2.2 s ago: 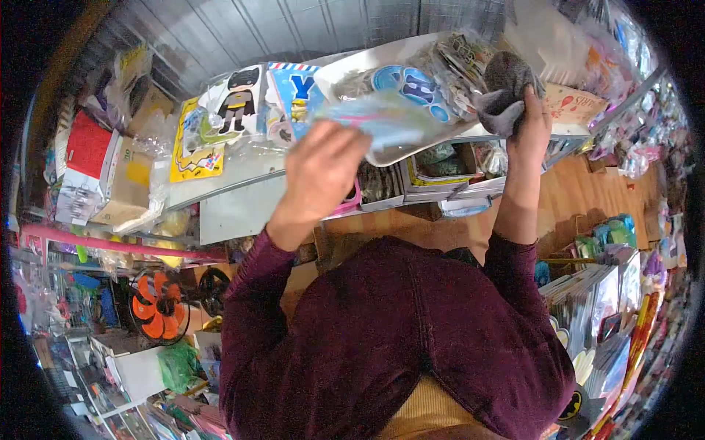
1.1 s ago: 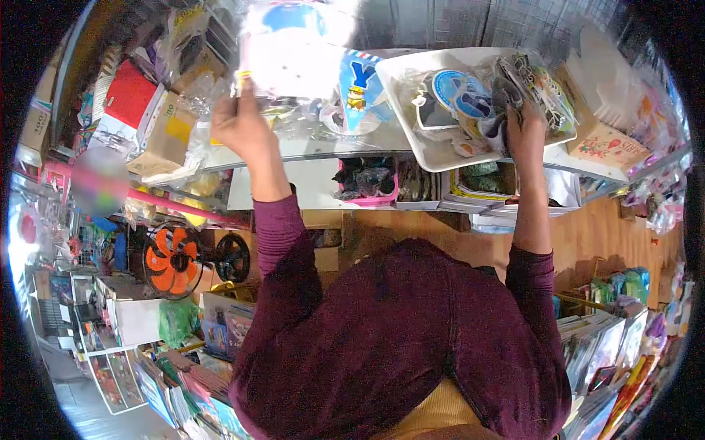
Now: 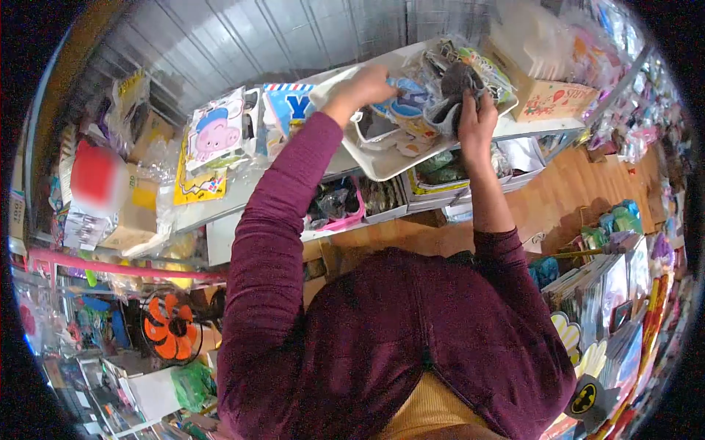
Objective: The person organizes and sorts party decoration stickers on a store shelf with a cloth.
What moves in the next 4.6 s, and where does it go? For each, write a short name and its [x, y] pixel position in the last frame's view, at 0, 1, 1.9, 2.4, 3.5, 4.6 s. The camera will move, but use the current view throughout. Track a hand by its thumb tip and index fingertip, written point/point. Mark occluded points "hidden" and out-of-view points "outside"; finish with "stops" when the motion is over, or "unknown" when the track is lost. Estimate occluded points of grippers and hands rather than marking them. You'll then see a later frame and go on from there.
gray cloth: [454, 97] [440, 113] [347, 82] [400, 56] [377, 191] [443, 106]
blue paw letter H packet: [405, 97] [418, 94] [382, 89] [363, 114] [343, 152] [209, 135]
left hand: [396, 91]/[386, 78] [414, 70]/[416, 73] [353, 124]/[346, 102] [363, 138]/[352, 111] [357, 138]/[350, 111] [209, 150]/[205, 144]
right hand: [468, 94]/[469, 87] [453, 94]/[457, 93] [358, 131]/[353, 96] [398, 100]/[397, 66] [386, 209]/[368, 144] [454, 91]/[458, 90]

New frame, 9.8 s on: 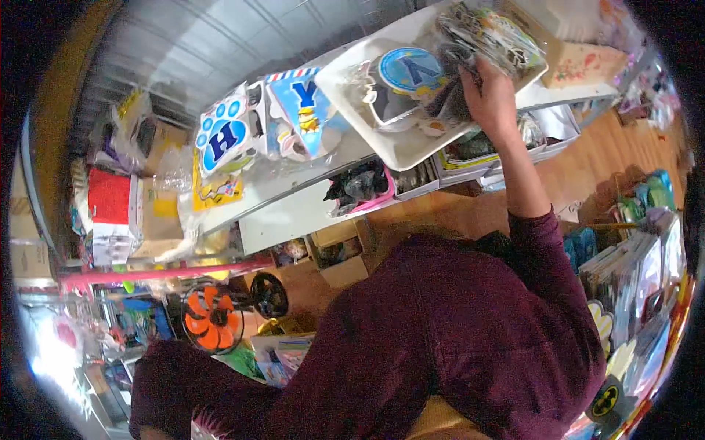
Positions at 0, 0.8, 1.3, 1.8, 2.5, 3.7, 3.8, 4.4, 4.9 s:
gray cloth: [455, 86] [459, 82] [457, 86] [459, 83] [361, 82] [513, 93] [482, 173] [483, 81] [467, 68]
round blue letter Y duck packet: [412, 71] [413, 71] [413, 67] [385, 65] [408, 59] [416, 107] [413, 119] [266, 110] [296, 104]
left hand: [118, 335]/[109, 324] [407, 59]/[390, 48] [409, 48]/[392, 47] [361, 57]/[354, 47] [375, 114]/[354, 80] [360, 130]/[368, 107] [361, 133]/[371, 107] [251, 130]/[245, 119] [323, 103]/[290, 85]
right hand: [466, 70]/[475, 68] [467, 70]/[478, 72] [464, 71]/[476, 72] [468, 72]/[476, 71] [384, 141]/[366, 101] [493, 65]/[462, 45] [446, 106]/[408, 90] [494, 64]/[489, 40] [486, 54]/[488, 50]

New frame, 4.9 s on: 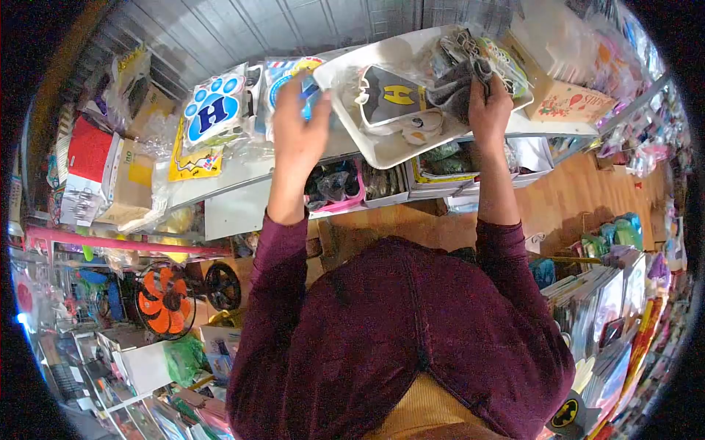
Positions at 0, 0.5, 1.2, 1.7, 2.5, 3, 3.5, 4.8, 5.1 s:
gray cloth: [458, 88] [461, 90] [460, 90] [460, 90] [480, 84] [330, 125] [409, 86] [431, 105] [433, 107]
Batman letter H pennant packet: [391, 96] [394, 94] [407, 92] [411, 99] [369, 96] [397, 125] [346, 154] [248, 92] [300, 81]
left hand: [322, 93]/[295, 70] [381, 80]/[357, 75] [380, 64]/[381, 62] [374, 67]/[379, 66] [327, 112]/[319, 83] [328, 161]/[315, 133] [310, 170]/[295, 146] [236, 103]/[210, 104] [259, 106]/[208, 106]
right hand: [479, 79]/[481, 75] [480, 82]/[485, 82] [479, 82]/[486, 76] [479, 83]/[485, 78] [511, 85]/[504, 77] [345, 180]/[329, 147] [439, 86]/[434, 82] [444, 91]/[450, 87] [447, 95]/[454, 83]

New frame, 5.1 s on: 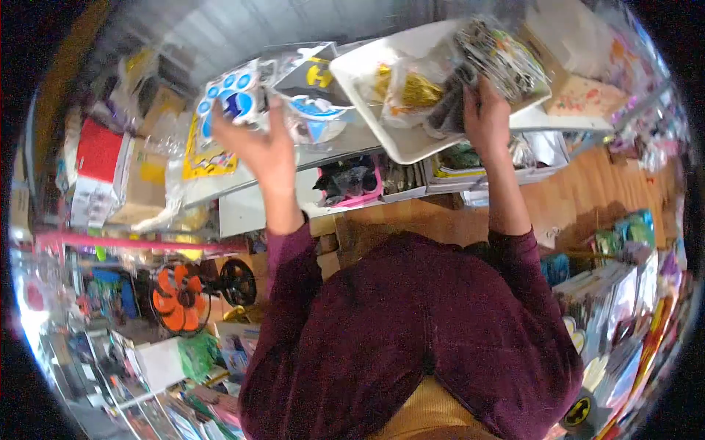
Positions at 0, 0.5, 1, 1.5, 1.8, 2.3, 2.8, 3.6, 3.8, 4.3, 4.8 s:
gray cloth: [454, 101] [473, 92] [488, 82] [488, 82] [487, 82] [489, 82] [491, 83] [456, 94] [455, 93] [532, 76] [451, 92]
gold pennant packet: [414, 90] [414, 90] [414, 90] [414, 90] [414, 90] [424, 91] [398, 55] [423, 76] [422, 80] [415, 107] [409, 119]
left hand: [277, 101]/[223, 102] outside outside/[282, 424] outside/[302, 426] outside/[298, 424] [416, 100]/[421, 72] [393, 67]/[394, 55] [434, 110]/[435, 92] [439, 111]/[437, 99] [415, 124]/[411, 108] [404, 134]/[410, 134]
right hand: [468, 90]/[475, 77] [493, 83]/[492, 78] [508, 73]/[514, 75] [508, 75]/[515, 77] [508, 75]/[514, 77] [508, 73]/[514, 75] [508, 76]/[514, 78] [447, 88]/[460, 65] [451, 84]/[461, 68] [535, 83]/[543, 60] [455, 111]/[459, 81]

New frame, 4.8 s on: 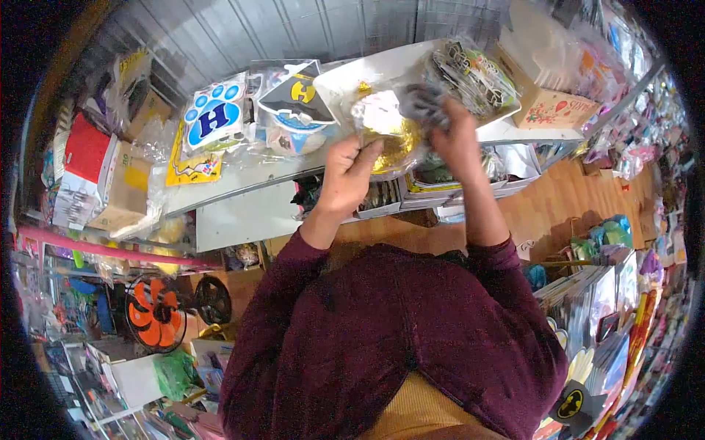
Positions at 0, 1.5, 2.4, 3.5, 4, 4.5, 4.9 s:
gray cloth: [425, 107] [463, 99] [466, 101] [404, 99] [430, 107] [457, 117] [475, 100]
gold pennant packet: [386, 132] [218, 114] [227, 114] [227, 114] [227, 114] hidden hidden
white and orange puppy packet: [407, 127] [407, 127] [402, 101] [423, 75] [431, 119] [238, 76] [213, 105]
left hand: [381, 144]/[387, 145] [230, 105]/[192, 106] [393, 90]/[387, 81] [362, 108]/[373, 96] [385, 105]/[396, 106] [217, 90]/[220, 86] [207, 121]/[214, 125]
right hand: [429, 124]/[434, 96] [464, 99]/[473, 97] [467, 100]/[476, 94] [382, 141]/[382, 93] [456, 108]/[437, 88] [496, 110]/[479, 90] [484, 96]/[490, 87]

